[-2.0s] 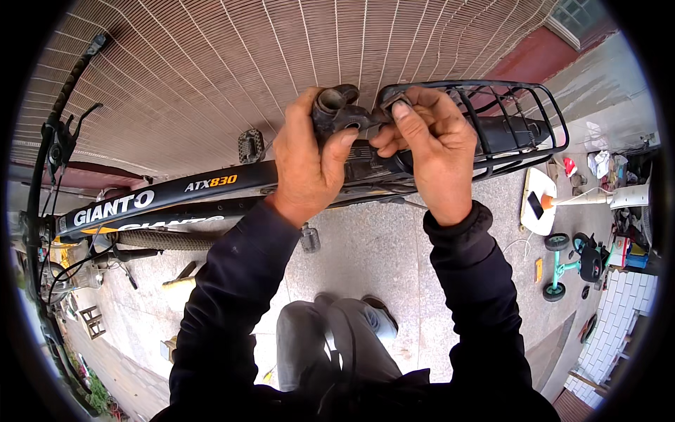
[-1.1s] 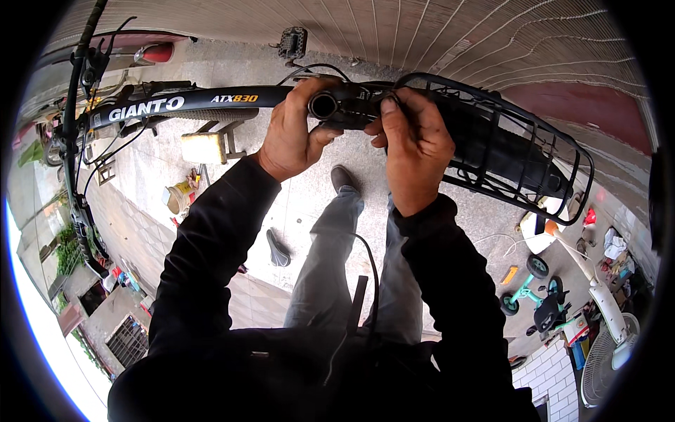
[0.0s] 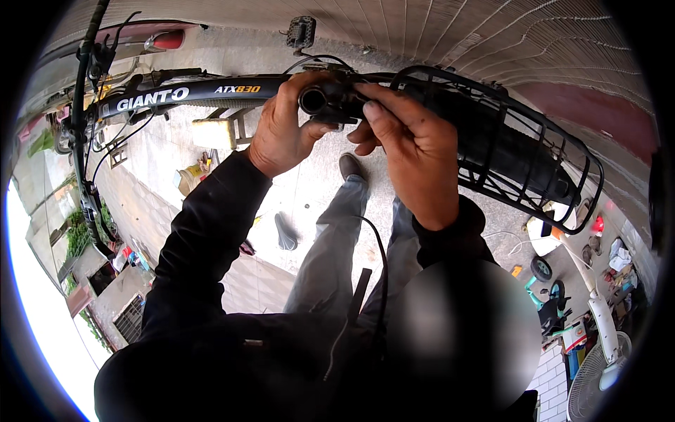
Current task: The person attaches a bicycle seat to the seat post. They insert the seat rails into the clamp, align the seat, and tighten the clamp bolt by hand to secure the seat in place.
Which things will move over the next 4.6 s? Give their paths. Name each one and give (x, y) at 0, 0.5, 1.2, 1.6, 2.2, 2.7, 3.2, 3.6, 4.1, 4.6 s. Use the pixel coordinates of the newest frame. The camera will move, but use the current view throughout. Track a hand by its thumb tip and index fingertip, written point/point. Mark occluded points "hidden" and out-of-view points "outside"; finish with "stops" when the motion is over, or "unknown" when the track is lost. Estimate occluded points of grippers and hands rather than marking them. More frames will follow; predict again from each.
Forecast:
black Giant bicycle with rear rack: (267, 89) (266, 89) (266, 93) (264, 94) (262, 96) (262, 96) (262, 94) (266, 94) (237, 99) (236, 103)
left hand: (336, 128)/(319, 76) (342, 133)/(324, 69) (348, 132)/(331, 71) (348, 130)/(330, 72) (350, 125)/(331, 75) (350, 126)/(333, 73) (348, 125)/(330, 73) (345, 124)/(326, 73) (330, 120)/(308, 86) (332, 127)/(324, 110)
right hand: (362, 110)/(358, 95) (351, 123)/(353, 103) (357, 117)/(359, 104) (374, 93)/(368, 92) (356, 101)/(358, 94) (356, 112)/(352, 95) (364, 125)/(356, 106) (366, 126)/(363, 96) (359, 129)/(360, 102) (364, 118)/(361, 101)

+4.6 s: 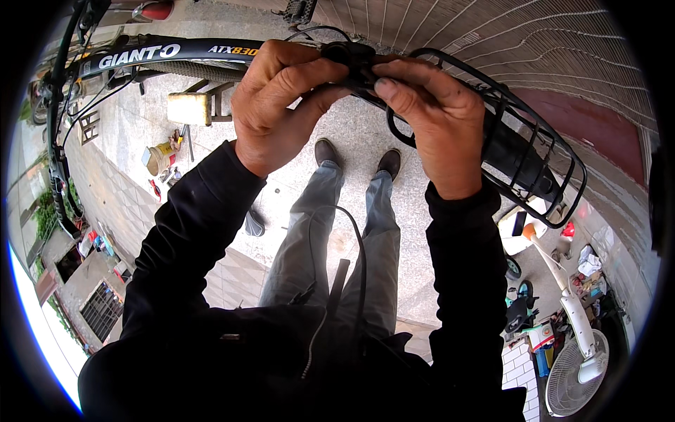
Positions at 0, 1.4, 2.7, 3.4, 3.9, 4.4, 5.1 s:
round metal seat clamp plate: (368, 74) (366, 75) (368, 70) (376, 74) (377, 71) (386, 74) (391, 82)
black Giant bicycle with rear rack: (243, 51) (244, 48) (255, 49) (259, 48) stops
left hand: (342, 93)/(343, 70) (345, 95)/(352, 66) (346, 98)/(335, 33) (342, 90)/(342, 30) (341, 89)/(341, 35) (345, 91)/(337, 39) (344, 94)/(334, 39)
right hand: (384, 86)/(382, 68) (379, 80)/(383, 67) (382, 73)/(373, 66) (392, 72)/(381, 67) (390, 70)/(383, 64) (413, 72)/(394, 67) (407, 84)/(394, 65)

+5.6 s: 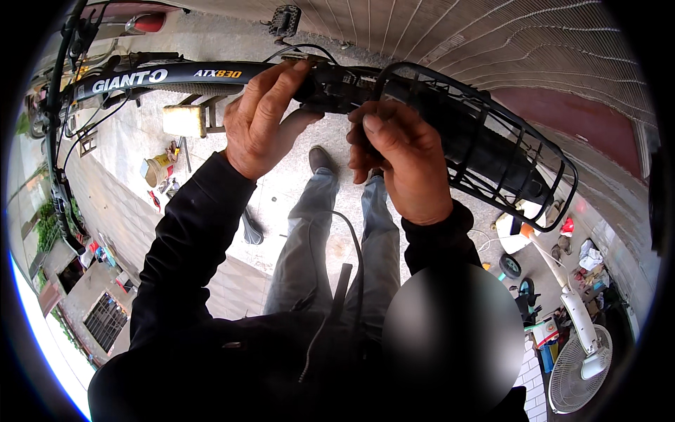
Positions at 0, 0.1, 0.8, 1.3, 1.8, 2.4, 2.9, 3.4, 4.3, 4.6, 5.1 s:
round metal seat clamp plate: (364, 135) (362, 135) (353, 106) (340, 109) (378, 113) (388, 101) (400, 73) (403, 64) (394, 83) (390, 69) (398, 47)
black Giant bicycle with rear rack: (243, 73) (244, 75) (248, 79) (253, 79) (257, 85) (263, 95) (267, 93) (270, 96) (280, 95) (272, 89) (272, 88)
left hand: (313, 109)/(308, 66) (315, 109)/(312, 70) (332, 111)/(304, 66) (330, 126)/(302, 72) (348, 127)/(302, 67) (348, 119)/(276, 83) (360, 108)/(284, 80) (363, 103)/(284, 100) (342, 96)/(306, 98) (341, 86)/(301, 88) (305, 123)/(314, 106)
right hand: (374, 119)/(357, 118) (374, 121)/(359, 122) (353, 122)/(361, 106) (344, 122)/(349, 108) (388, 124)/(394, 114) (398, 114)/(405, 108) (407, 91)/(415, 84) (409, 82)/(418, 76) (398, 95)/(405, 88) (398, 84)/(406, 75) (404, 64)/(412, 61)

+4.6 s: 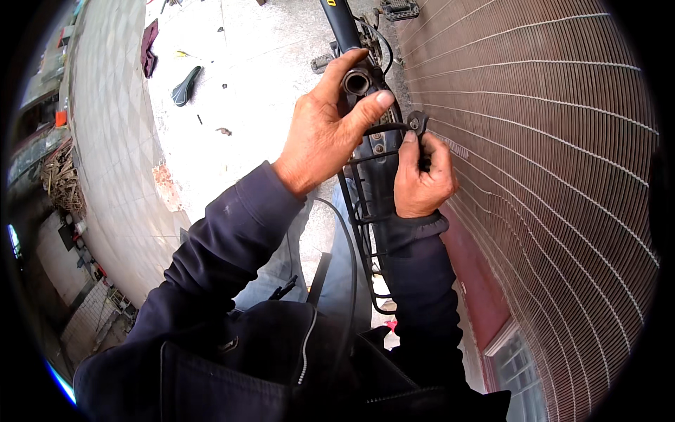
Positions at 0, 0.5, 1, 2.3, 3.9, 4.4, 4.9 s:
round metal seat clamp plate: (417, 123) (437, 119) (440, 115) (390, 101) (398, 123) (440, 178) (454, 196)
black Giant bicycle with rear rack: (348, 40) (350, 41) (357, 47) (351, 59) (356, 55) (365, 57) (401, 56)
left hand: (388, 100)/(362, 64) (338, 87)/(351, 81) (373, 141)/(360, 132) (350, 143)/(344, 138) (352, 155)/(343, 144) (364, 165)/(346, 159) (406, 158)/(388, 149)
right hand: (409, 135)/(419, 138) (427, 130)/(433, 135) (434, 125)/(437, 129) (382, 119)/(391, 107) (390, 134)/(397, 123) (437, 182)/(434, 187) (450, 200)/(446, 204)

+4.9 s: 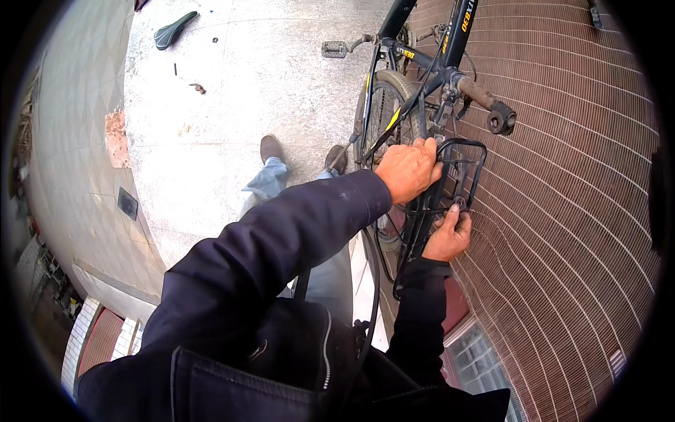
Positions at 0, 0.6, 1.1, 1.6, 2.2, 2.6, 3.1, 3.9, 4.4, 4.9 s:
round metal seat clamp plate: (459, 205) (472, 193) (458, 168) (225, 146) (125, 73) (152, 55) (160, 62) (110, 18) hidden hidden
black bicycle saddle: (173, 31) (173, 31) (173, 31) (173, 31) (173, 31) (173, 31) (176, 30) (86, 44) hidden hidden
black Giant bicycle with rear rack: (438, 76) (436, 70) (434, 60) (435, 27) stops
left hand: (438, 166)/(424, 154) (448, 169)/(430, 153) (392, 145)/(388, 131) (215, 151)/(228, 136) (119, 76)/(127, 78) (155, 56)/(154, 54) (183, 34)/(180, 21) (84, 33)/(101, 34) unknown
right hand: (456, 207)/(449, 210) (473, 196)/(464, 199) (457, 173)/(447, 179) (222, 153)/(229, 157) (123, 77)/(131, 68) (152, 51)/(156, 48) (161, 60)/(165, 59) (112, 16)/(117, 10) unknown

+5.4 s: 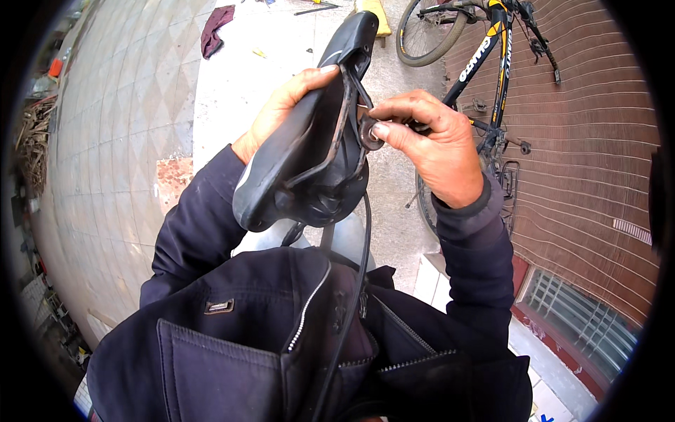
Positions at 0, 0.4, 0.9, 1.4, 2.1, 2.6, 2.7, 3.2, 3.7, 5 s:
round metal seat clamp plate: (371, 132) (432, 142) (448, 157) (431, 174) (421, 189) (432, 192) (431, 191) (423, 197) (416, 196) (485, 215)
black bicycle saddle: (313, 135) (392, 148) (418, 164) (396, 181) (378, 204) (400, 199) (400, 197) (395, 203) (384, 199) (482, 219)
left hand: (328, 67)/(358, 98) (400, 87)/(422, 113) (428, 103)/(442, 137) (417, 117)/(427, 147) (404, 132)/(423, 160) (425, 141)/(441, 148) (425, 139)/(439, 147) (418, 149)/(434, 145) (409, 148)/(422, 140) (497, 183)/(488, 189)
right hand: (382, 132)/(376, 112) (442, 145)/(440, 128) (457, 160)/(449, 147) (433, 182)/(439, 163) (423, 204)/(421, 180) (428, 209)/(442, 186) (427, 207)/(442, 185) (416, 217)/(432, 194) (414, 213)/(425, 191) (487, 222)/(484, 212)

